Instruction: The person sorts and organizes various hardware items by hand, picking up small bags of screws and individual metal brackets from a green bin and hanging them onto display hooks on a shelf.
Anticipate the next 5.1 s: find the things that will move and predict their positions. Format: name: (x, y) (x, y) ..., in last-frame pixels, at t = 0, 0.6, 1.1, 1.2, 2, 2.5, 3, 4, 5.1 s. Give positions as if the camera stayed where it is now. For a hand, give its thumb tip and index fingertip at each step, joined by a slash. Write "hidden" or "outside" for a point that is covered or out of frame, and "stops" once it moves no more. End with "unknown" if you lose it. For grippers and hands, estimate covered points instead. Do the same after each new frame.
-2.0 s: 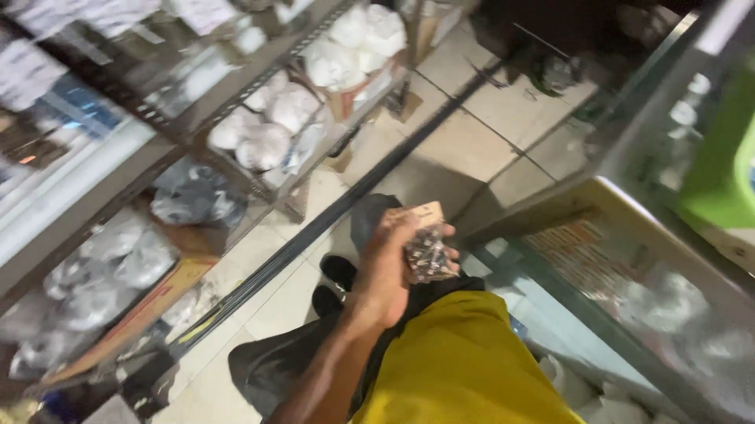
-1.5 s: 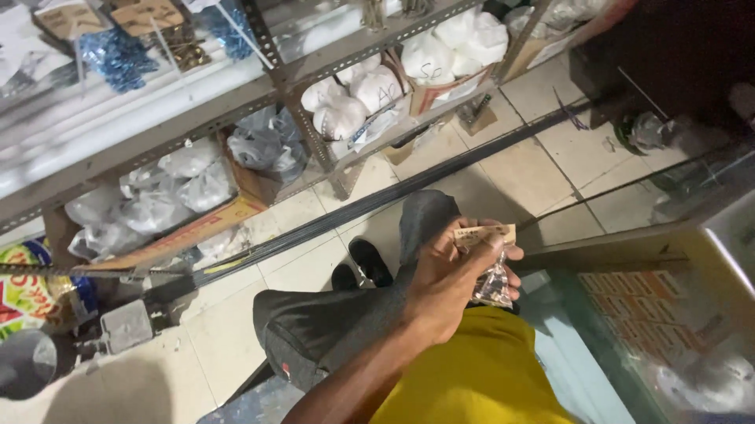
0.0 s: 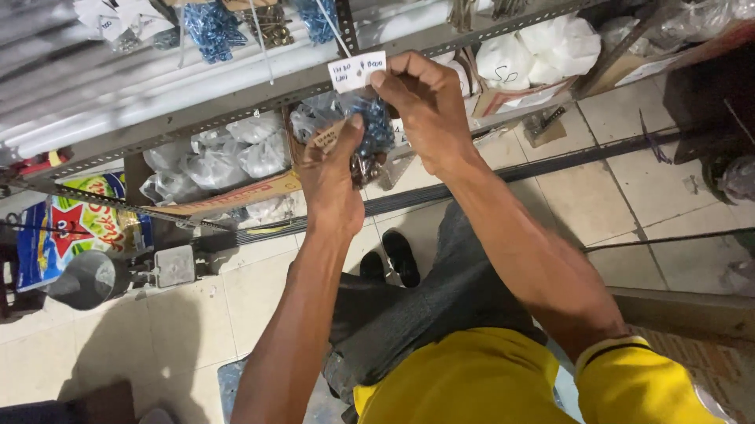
screw bag with brown label: (352, 155) (336, 127) (320, 117) (332, 150) (343, 243) (385, 243) (268, 164) (226, 99) (208, 6)
blue screw bag with white label: (367, 106) (355, 89) (333, 40) (330, 39) (324, 26) stops
left hand: (358, 121)/(346, 117) (347, 99)/(330, 99) (321, 103)/(326, 110) (325, 133)/(333, 139) (319, 225)/(344, 205) (362, 227)/(356, 208) (282, 154)/(300, 176) (255, 85)/(256, 119) (242, 12)/(248, 46)
right hand: (370, 79)/(368, 81) (354, 58)/(358, 59) (333, 11)/(343, 1) (330, 7)/outside (378, 158)/(377, 169) (393, 215)/(393, 229) (312, 143)/(312, 139) (290, 79)/(294, 74) (291, 84)/(294, 46)

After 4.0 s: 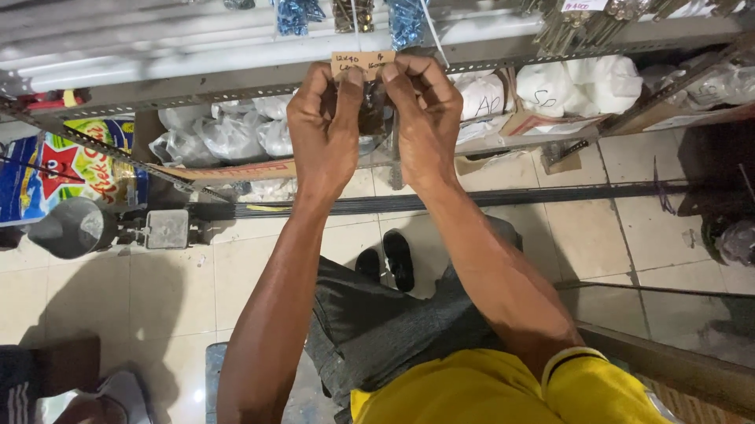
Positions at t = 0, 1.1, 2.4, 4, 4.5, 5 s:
screw bag with brown label: (367, 94) (362, 2) hidden hidden hidden (361, 9)
left hand: (354, 73)/(343, 109) outside/(335, 25) outside outside outside outside
right hand: (385, 73)/(387, 67) (385, 78)/(389, 36) outside outside outside unknown

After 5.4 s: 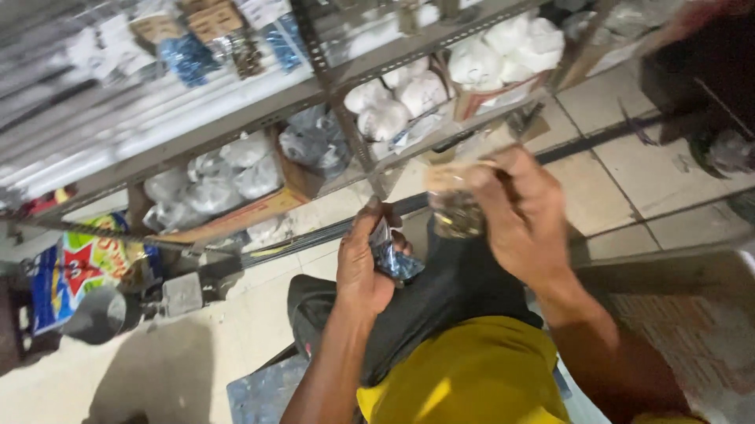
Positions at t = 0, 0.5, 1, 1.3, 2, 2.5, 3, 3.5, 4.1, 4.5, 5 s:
screw bag with brown label: (458, 203) (328, 171) (300, 147) (285, 140) (258, 126) (244, 106) (228, 66) (231, 59) stops
blue screw bag with white label: (395, 254) (341, 247) (324, 222) (299, 225) (257, 176) (242, 152) (234, 156) (269, 213) (321, 210) (315, 200) (304, 145)
left hand: (379, 205)/(388, 211) (329, 201)/(337, 209) (307, 175)/(311, 185) (279, 172)/(284, 179) (230, 124)/(242, 130) (221, 97)/(220, 115) (187, 112)/(207, 114) (213, 185)/(247, 189) (304, 215)/(309, 192) (300, 192)/(312, 199) (276, 135)/(292, 152)
right hand: (468, 176)/(466, 189) (344, 143)/(351, 154) (329, 136)/(323, 137) (287, 130)/(303, 147) (251, 109)/(258, 122) (243, 95)/(248, 99) (231, 52)/(234, 66) (267, 163)/(271, 154) (311, 190)/(324, 201) (318, 174)/(323, 183) (308, 117)/(309, 127)

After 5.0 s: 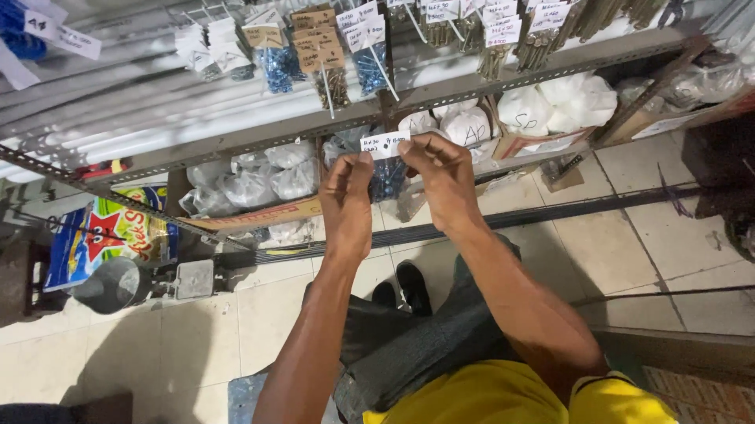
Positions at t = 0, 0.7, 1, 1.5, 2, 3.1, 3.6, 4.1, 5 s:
blue screw bag with white label: (387, 167) (401, 127) (400, 119) (395, 107) (373, 64) (383, 64) (383, 64) hidden hidden
left hand: (364, 154)/(374, 172) (382, 111)/(390, 127) (380, 108)/(386, 114) (377, 96)/(383, 104) (370, 95)/(362, 89) (437, 183)/(440, 176) (708, 252)/(719, 241) outside outside
right hand: (399, 142)/(397, 151) (412, 110)/(413, 113) (412, 99)/(414, 104) (405, 88)/(406, 92) (381, 43)/(382, 46) (504, 191)/(502, 179) (734, 375)/(701, 356) outside outside

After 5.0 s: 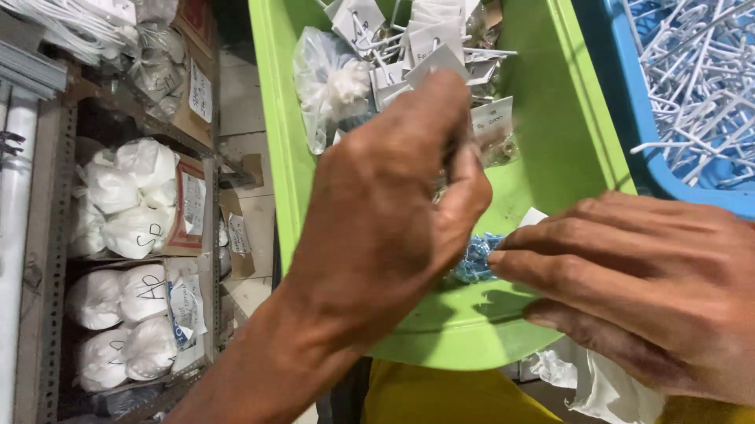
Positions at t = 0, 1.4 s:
screw bag with brown label: (446, 183) outside
blue screw bag with white label: (475, 259) (432, 171)
left hand: (458, 153)/(461, 157) (144, 423)/(178, 367)
right hand: (526, 321)/(492, 263) (452, 216)/(408, 173)

